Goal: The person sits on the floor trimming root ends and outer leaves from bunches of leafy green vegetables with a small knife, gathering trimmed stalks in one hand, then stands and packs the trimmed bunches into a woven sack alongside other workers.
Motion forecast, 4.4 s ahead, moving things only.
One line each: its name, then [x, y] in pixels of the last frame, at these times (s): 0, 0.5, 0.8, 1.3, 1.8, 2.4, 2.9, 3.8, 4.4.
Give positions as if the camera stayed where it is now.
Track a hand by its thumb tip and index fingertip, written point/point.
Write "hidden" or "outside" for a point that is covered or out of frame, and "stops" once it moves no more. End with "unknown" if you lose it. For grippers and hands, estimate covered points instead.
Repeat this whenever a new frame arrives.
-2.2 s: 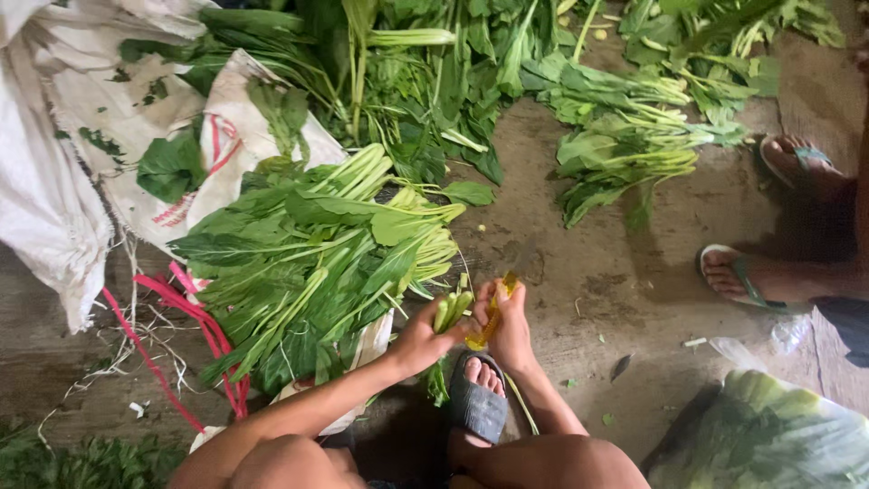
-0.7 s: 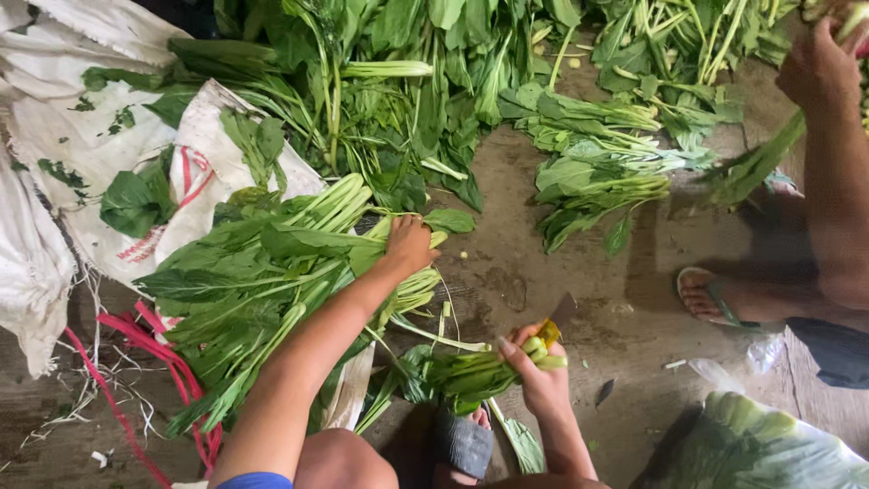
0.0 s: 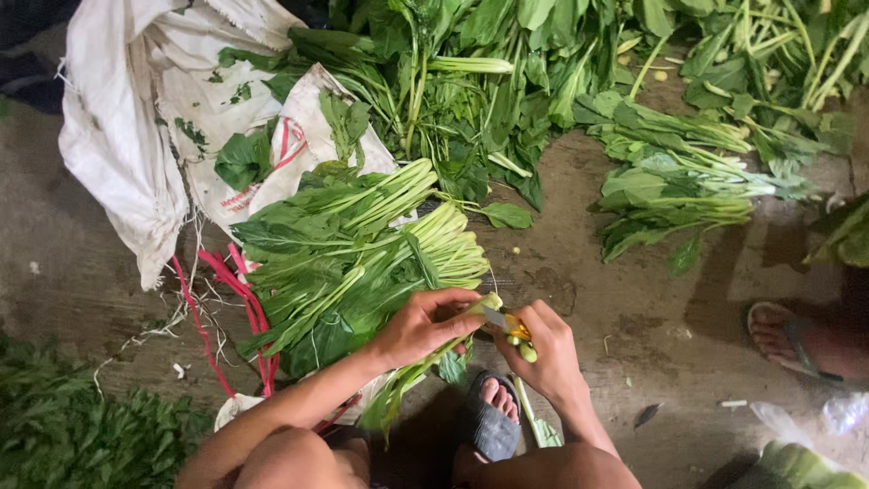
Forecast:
small yellow-handled knife: [509, 325] [504, 331] [499, 332] [506, 331] [517, 333] [731, 380] [606, 350] [577, 355] [564, 351]
bunch of trimmed greens: [521, 346] [519, 355] [514, 355] [515, 351] [474, 376] [593, 401] [551, 380] [551, 367] [545, 357]
thick leafy green stalk: hidden hidden hidden hidden hidden hidden [446, 239] [279, 276] [389, 299]
left hand: [474, 325]/[485, 307] [472, 335]/[484, 310] [468, 335]/[481, 312] [469, 344]/[483, 335] [479, 353]/[475, 344] [442, 281]/[433, 259] [449, 252]/[437, 237] [332, 268]/[273, 246] [426, 313]/[409, 274]
right hand: [497, 332]/[510, 322] [499, 346]/[510, 329] [496, 347]/[506, 329] [497, 343]/[507, 328] [477, 367]/[485, 344] [666, 393]/[678, 373] [558, 370]/[562, 358] [541, 355]/[549, 344] [531, 353]/[537, 332]

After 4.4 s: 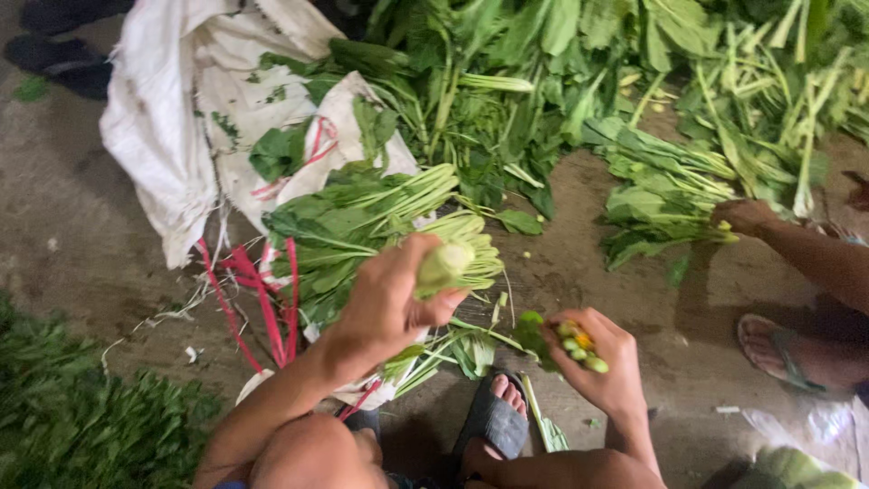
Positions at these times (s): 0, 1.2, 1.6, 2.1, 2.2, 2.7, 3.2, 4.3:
small yellow-handled knife: [581, 338] [529, 338] [566, 314] [573, 301] [567, 308] [551, 317] [603, 332] [541, 330]
bunch of trimmed greens: [563, 344] [552, 361] [575, 341] [547, 327] [541, 332] [518, 340] [501, 345] [515, 329]
thick leafy green stalk: [437, 272] [489, 315] [492, 337] [512, 327] [509, 333] hidden hidden hidden
left hand: [472, 283]/[455, 250] [499, 336]/[495, 298] [511, 356]/[512, 326] [520, 393]/[519, 285] [529, 406]/[523, 294] [520, 370]/[519, 303] [513, 374]/[516, 321] [510, 365]/[510, 297]
right hand: [549, 340]/[556, 321] [532, 355]/[539, 320] [541, 326]/[556, 313] [518, 338]/[527, 307] [514, 347]/[524, 311] [507, 370]/[532, 312] [537, 350]/[554, 324] [476, 352]/[507, 304]

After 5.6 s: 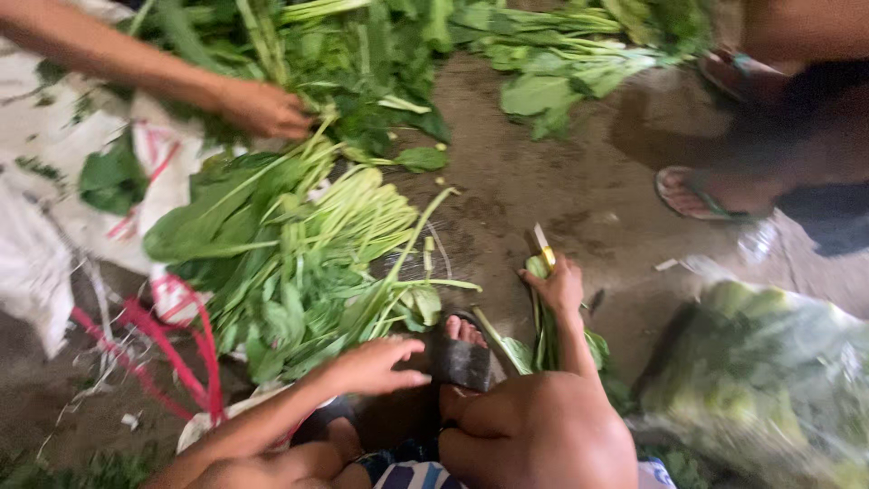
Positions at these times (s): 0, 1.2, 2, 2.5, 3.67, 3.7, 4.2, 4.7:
small yellow-handled knife: [546, 251] [454, 247] [414, 277] [444, 264] [477, 245] [488, 236] [503, 245] [487, 245]
bunch of trimmed greens: [549, 326] [532, 299] stops
bunch of trimmed greens: hidden [345, 292] [359, 292] [367, 278] [471, 288] [477, 285] [471, 289] [463, 286]
left hand: [421, 383]/[420, 351] [353, 275]/[362, 259] [380, 286]/[384, 265] [379, 287]/[382, 257] [378, 314]/[379, 305] [376, 318]/[376, 306] [318, 171]/[293, 141] [326, 172]/[310, 165]
right hand: [517, 273]/[550, 256] [449, 259]/[439, 251] [421, 286]/[424, 271] [450, 262]/[441, 271] [460, 272]/[462, 267] [467, 266]/[472, 258] [478, 277]/[484, 270] [465, 275]/[469, 273]

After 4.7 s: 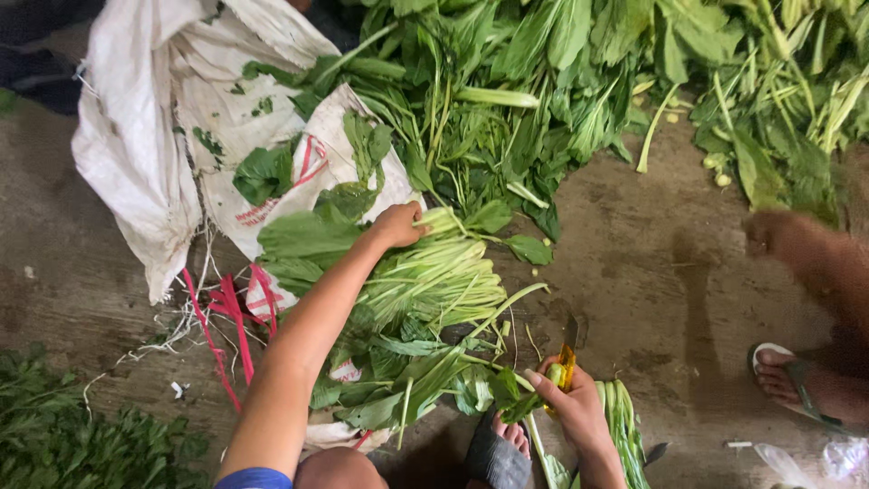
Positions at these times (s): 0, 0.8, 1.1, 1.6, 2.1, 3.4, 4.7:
small yellow-handled knife: [568, 356] [574, 347] [573, 353] [563, 353] [549, 341] [804, 397] [682, 375]
bunch of trimmed greens: [530, 387] [534, 381] [538, 382] [562, 372] [552, 368] [656, 372] [601, 398]
long leafy green stalk: [387, 231] [362, 229] [414, 253] [459, 349] [476, 376] hidden hidden
left hand: [435, 228]/[421, 216] [400, 182]/[394, 160] [422, 256]/[433, 232] [476, 345]/[488, 315] [489, 383]/[503, 357] [375, 324]/[365, 305] [471, 301]/[477, 277]
right hand: [536, 377]/[539, 376] [538, 368]/[546, 367] [533, 377]/[553, 375] [539, 365]/[566, 364] [539, 361]/[556, 348] [718, 369]/[731, 367] [611, 390]/[623, 373]

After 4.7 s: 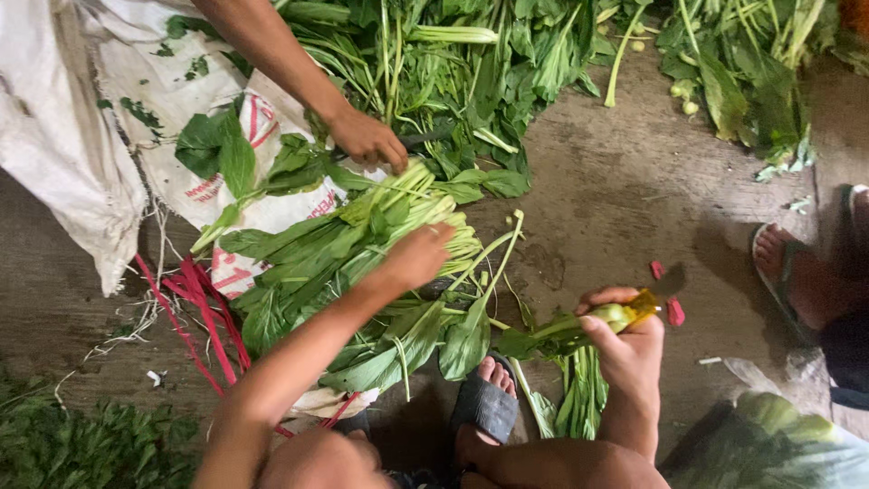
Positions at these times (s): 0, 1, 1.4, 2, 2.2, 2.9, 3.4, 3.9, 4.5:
small yellow-handled knife: [652, 297] [613, 296] [619, 296] [597, 288] [586, 289] [528, 308] [482, 311] [479, 310] [504, 295]
bunch of trimmed greens: [577, 329] [557, 329] [561, 330] [548, 330] [546, 331] [532, 323] [505, 326] [502, 323] [476, 335]
thick leafy green stalk: hidden [402, 271] [409, 303] [390, 268] [376, 271] [424, 297] [437, 303] [441, 302] hidden
left hand: [446, 253]/[450, 227] [409, 284]/[416, 252] [411, 317]/[425, 270] [419, 263]/[402, 239] [405, 284]/[386, 250] [449, 317]/[448, 276] [459, 325]/[449, 280] [458, 320]/[449, 281] [471, 326]/[483, 283]
right hand: [586, 320]/[596, 303] [551, 321]/[565, 311] [557, 318]/[571, 310] [545, 314]/[559, 306] [535, 317]/[550, 308] [514, 323]/[529, 307] [488, 327]/[505, 308] [489, 326]/[508, 308] [468, 343]/[473, 308]

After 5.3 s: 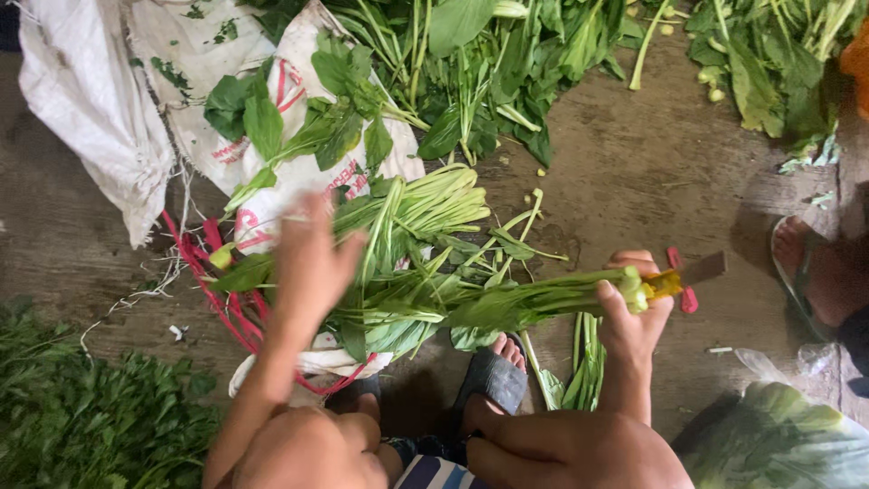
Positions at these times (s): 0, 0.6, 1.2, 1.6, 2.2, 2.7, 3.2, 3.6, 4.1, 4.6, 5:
small yellow-handled knife: [675, 280] [832, 336] [659, 282] [565, 283] [515, 280] [535, 276] [677, 268] [605, 258] [542, 252] outside hidden
bunch of trimmed greens: [550, 296] [656, 293] [587, 302] [549, 296] [527, 297] [537, 289] [598, 295] [547, 298] [517, 282] [715, 387] [698, 429]
leafy green stalk: hidden hidden [391, 197] [431, 230] [464, 269] [461, 285] [430, 249] [498, 290] hidden hidden hidden
left hand: [362, 236]/[327, 193] [447, 341]/[434, 322] [414, 191]/[403, 176] [456, 236]/[446, 211] [482, 282]/[478, 252] [484, 304]/[491, 272] [380, 203]/[382, 160] [508, 305]/[528, 256] [475, 289]/[505, 222] [466, 396]/[474, 346] [462, 407]/[470, 371]
right hand: [601, 287]/[614, 275] [759, 297]/[790, 294] [599, 279]/[618, 255] [540, 293]/[547, 270] [510, 301]/[516, 268] [519, 290]/[527, 262] [606, 292]/[616, 267] [539, 305]/[548, 262] [477, 301]/[499, 251] [812, 405]/[849, 378] [679, 361]/[711, 351]

